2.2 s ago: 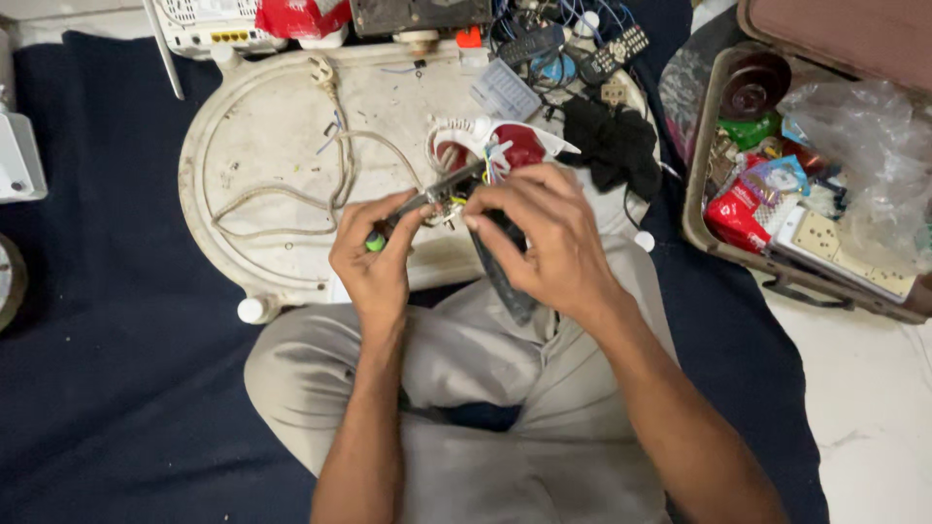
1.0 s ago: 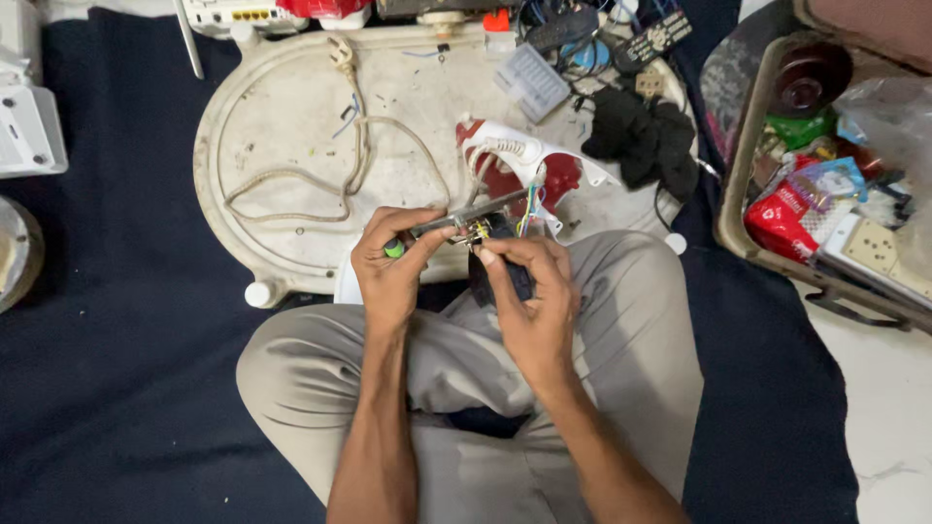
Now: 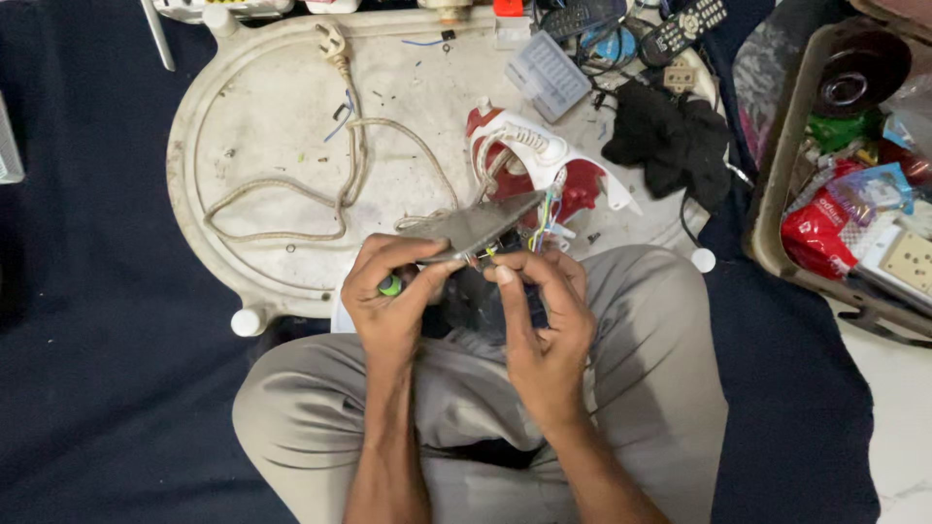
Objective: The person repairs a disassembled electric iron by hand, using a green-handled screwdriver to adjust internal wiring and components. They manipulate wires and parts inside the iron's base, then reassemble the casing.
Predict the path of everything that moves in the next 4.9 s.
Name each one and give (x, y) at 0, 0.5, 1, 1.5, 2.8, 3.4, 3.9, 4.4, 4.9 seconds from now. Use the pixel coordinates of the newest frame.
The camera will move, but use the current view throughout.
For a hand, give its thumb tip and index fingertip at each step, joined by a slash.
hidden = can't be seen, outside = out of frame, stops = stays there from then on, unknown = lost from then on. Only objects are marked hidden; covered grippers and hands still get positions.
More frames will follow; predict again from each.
green-handled screwdriver: (390, 285) (399, 285) (397, 282) (393, 283) (360, 249) (365, 253) (363, 263) (359, 265) (304, 186)
metal iron soleplate: (469, 230) (464, 222) (462, 220) (462, 226) (420, 186) (427, 184) (434, 185) (432, 185) (434, 168)
left hand: (450, 267)/(434, 247) (456, 262)/(442, 242) (452, 263)/(438, 242) (449, 266)/(435, 249) (394, 219)/(392, 201) (400, 217)/(397, 197) (392, 222)/(390, 194) (361, 245)/(346, 199) (316, 191)/(260, 139)
right hand: (506, 275)/(501, 264) (508, 264)/(499, 250) (494, 264)/(488, 251) (487, 269)/(487, 257) (422, 233)/(421, 208) (426, 224)/(432, 204) (428, 228)/(433, 206) (425, 230)/(428, 209) (429, 207)/(436, 194)

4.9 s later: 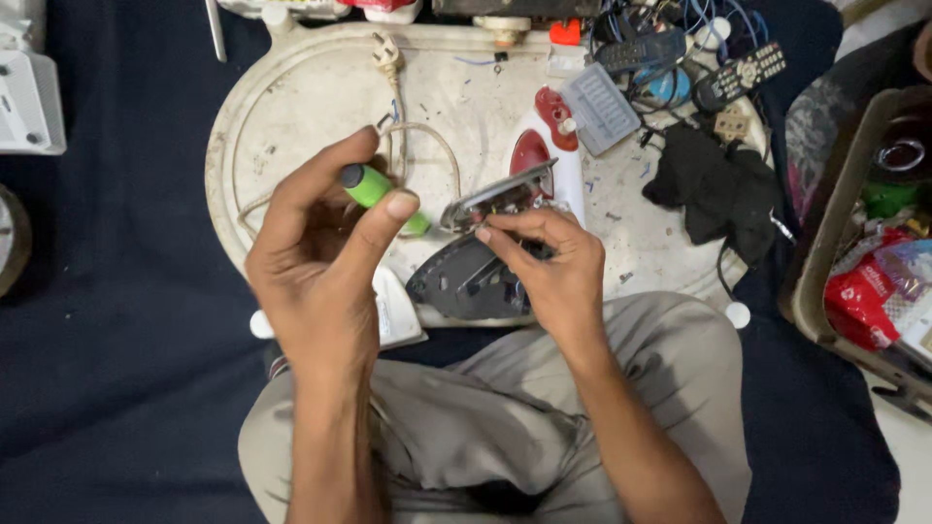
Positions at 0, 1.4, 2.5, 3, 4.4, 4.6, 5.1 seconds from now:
green-handled screwdriver: (390, 204) (468, 162) (482, 173) (483, 169) (496, 165) (493, 162) (491, 178)
metal iron soleplate: (498, 196) (512, 177) (513, 179) (514, 178) (472, 209) (472, 200) (477, 211)
left hand: (401, 210)/(357, 153) (481, 201)/(471, 161) (487, 208)/(473, 166) (488, 204)/(475, 164) (496, 188)/(515, 120) (500, 190)/(511, 121) (498, 198)/(500, 147)
right hand: (487, 235)/(496, 222) (484, 238)/(494, 215) (481, 243)/(487, 224) (480, 238)/(483, 223) (475, 240)/(510, 171) stops

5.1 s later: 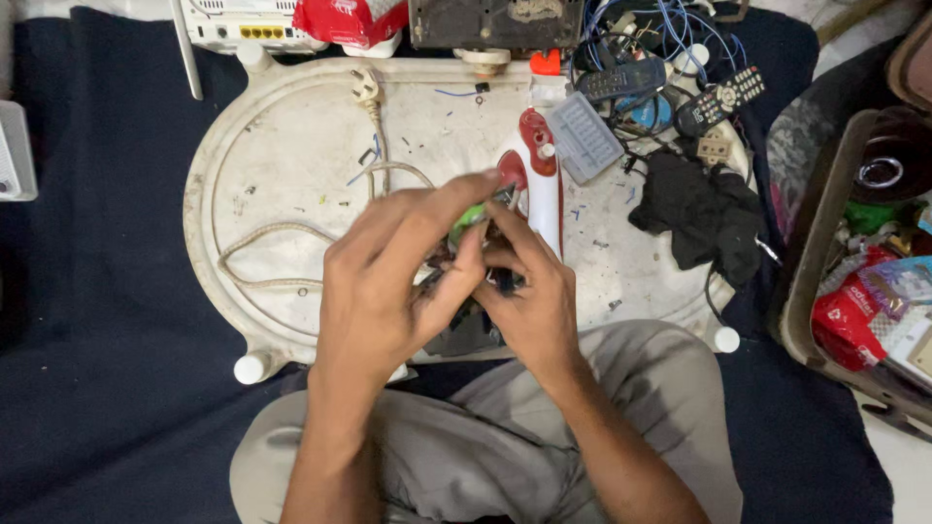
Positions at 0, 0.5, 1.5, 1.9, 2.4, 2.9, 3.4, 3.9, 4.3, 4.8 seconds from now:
green-handled screwdriver: (469, 218) (457, 206) (457, 208) (460, 211) (465, 215) (469, 219) (452, 197) (450, 198) (455, 204) (451, 214)
metal iron soleplate: (463, 240) (456, 232) (455, 229) (468, 214) (474, 216) (479, 229) (448, 215) (453, 220) (457, 218) (459, 229)
left hand: (477, 236)/(476, 189) (483, 217)/(474, 162) (485, 206)/(482, 165) (472, 202)/(479, 150) (459, 215)/(474, 163) (467, 237)/(477, 189) (463, 199)/(469, 164) (438, 213)/(460, 168) (452, 208)/(455, 163) (455, 224)/(453, 189)
right hand: (466, 273)/(493, 199) (455, 256)/(478, 195) (456, 249)/(482, 182) (456, 244)/(487, 174) (459, 250)/(489, 182) (461, 245)/(489, 187) (446, 254)/(475, 189) (449, 267)/(477, 195) (446, 260)/(476, 189) (453, 269)/(479, 193)

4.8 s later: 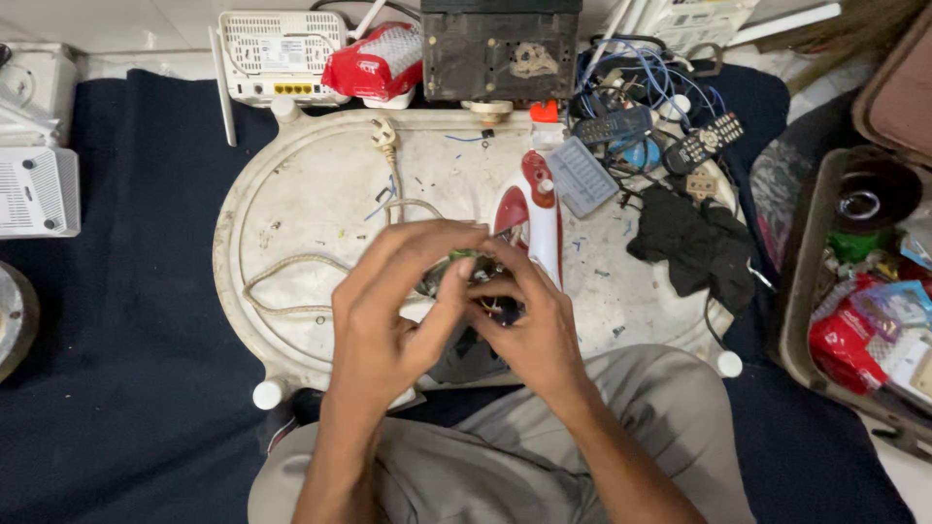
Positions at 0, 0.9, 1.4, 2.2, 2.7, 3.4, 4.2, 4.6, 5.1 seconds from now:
green-handled screwdriver: (463, 255) (456, 248) (469, 261) (458, 268) (455, 268) (444, 266) (432, 265) (415, 250) (369, 246)
metal iron soleplate: (469, 272) (468, 262) (474, 277) (472, 273) (480, 269) (477, 277) (459, 264) (465, 253) (450, 279)
left hand: (466, 264)/(465, 234) (468, 262)/(467, 226) (475, 274)/(478, 238) (481, 274)/(464, 240) (462, 272)/(457, 237) (452, 295)/(451, 254) (448, 278)/(440, 240) (437, 267)/(401, 210) (394, 256)/(368, 216)
right hand: (463, 309)/(486, 240) (465, 304)/(488, 237) (462, 316)/(486, 247) (465, 315)/(483, 250) (458, 313)/(473, 250) (459, 316)/(474, 254) (450, 310)/(466, 243) (487, 289)/(523, 232) (492, 290)/(493, 275)

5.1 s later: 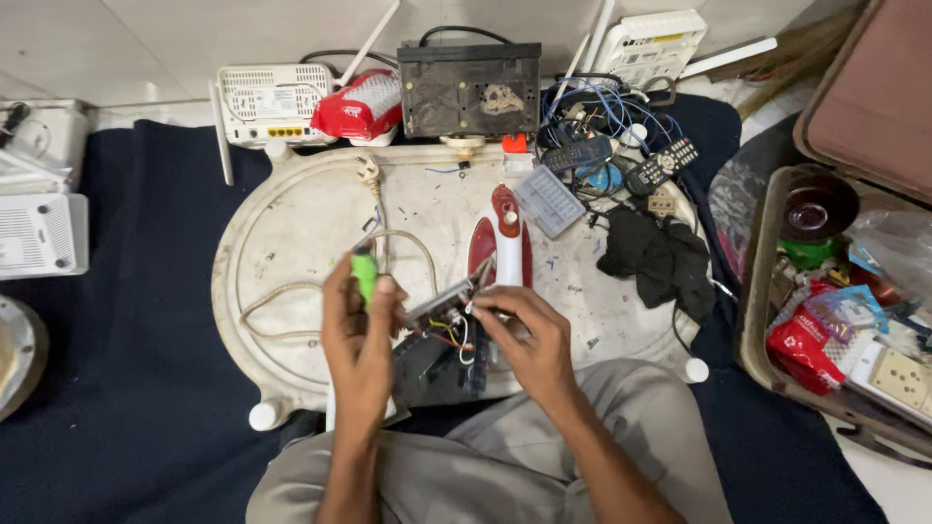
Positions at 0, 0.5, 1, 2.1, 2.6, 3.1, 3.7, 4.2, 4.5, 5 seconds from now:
green-handled screwdriver: (366, 277) (352, 268) (359, 267) (437, 280) (564, 301) (547, 293) (508, 269) (504, 274) (508, 280) (533, 293)
metal iron soleplate: (441, 304) (438, 305) (437, 293) (451, 297) (442, 304) (444, 282) (446, 281) (448, 285) (456, 291) (464, 302)
dark gray plastic iron base cover: (437, 370) (437, 370) (437, 370) (437, 370) (453, 411) (440, 387) (410, 374) (438, 371) (449, 384) (445, 426)
red and white iron housing: (502, 245) (502, 245) (502, 245) (502, 245) (502, 245) (526, 287) (480, 324) stops
left hand: (388, 284)/(364, 249) (366, 275)/(360, 243) (389, 275)/(357, 238) (437, 301)/(429, 262) (480, 361)/(419, 314) (477, 366)/(460, 337) (478, 375)/(459, 329) (475, 368)/(461, 329) (486, 369)/(467, 336) (421, 283)/(459, 290)
right hand: (481, 313)/(482, 299) (494, 324)/(496, 299) (499, 427)/(500, 417) (466, 318)/(478, 276) (559, 294)/(544, 289) (512, 296)/(516, 269) (465, 279)/(483, 248) (480, 275)/(501, 255) (489, 288)/(507, 263) (513, 295)/(510, 279)

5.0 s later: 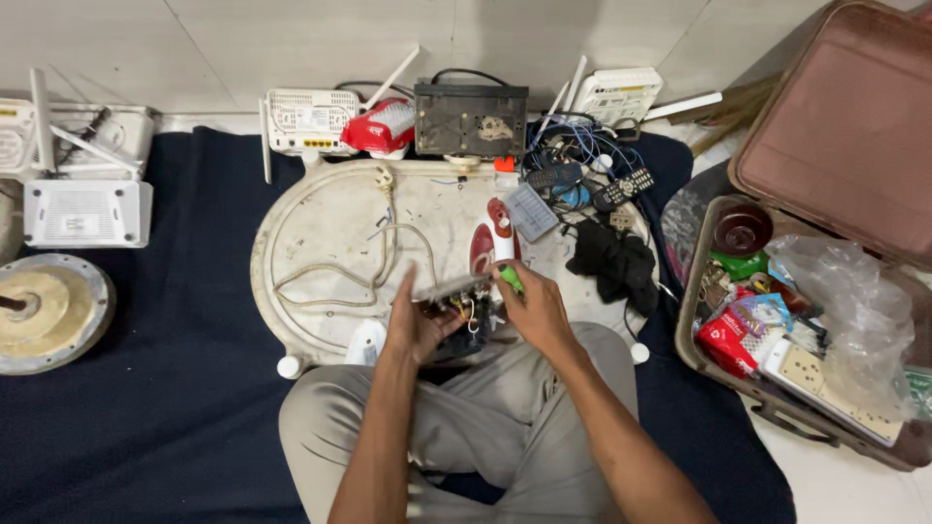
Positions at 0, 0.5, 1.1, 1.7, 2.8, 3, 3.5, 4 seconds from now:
green-handled screwdriver: (511, 278) (500, 287) hidden hidden hidden hidden hidden (555, 309)
metal iron soleplate: (454, 290) (433, 283) (524, 304) (543, 296) (534, 297) (534, 300) (538, 307) (486, 297)
dark gray plastic iron base cover: (457, 338) (457, 338) (457, 338) (418, 314) (511, 287) (512, 282) (517, 290) (501, 289)
left hand: (419, 274)/(450, 284) (435, 302)/(415, 286) (450, 341)/(441, 333) (444, 369)/(425, 358) (514, 352)/(505, 299) (519, 354)/(512, 302) (519, 371)/(515, 323) (492, 355)/(509, 320)
right hand: (495, 279)/(494, 267) (477, 282)/(489, 276) (520, 280)/(513, 265) (569, 286)/(539, 263) (535, 318)/(512, 294) (534, 327)/(504, 304) (522, 330)/(504, 297) (529, 297)/(524, 300)

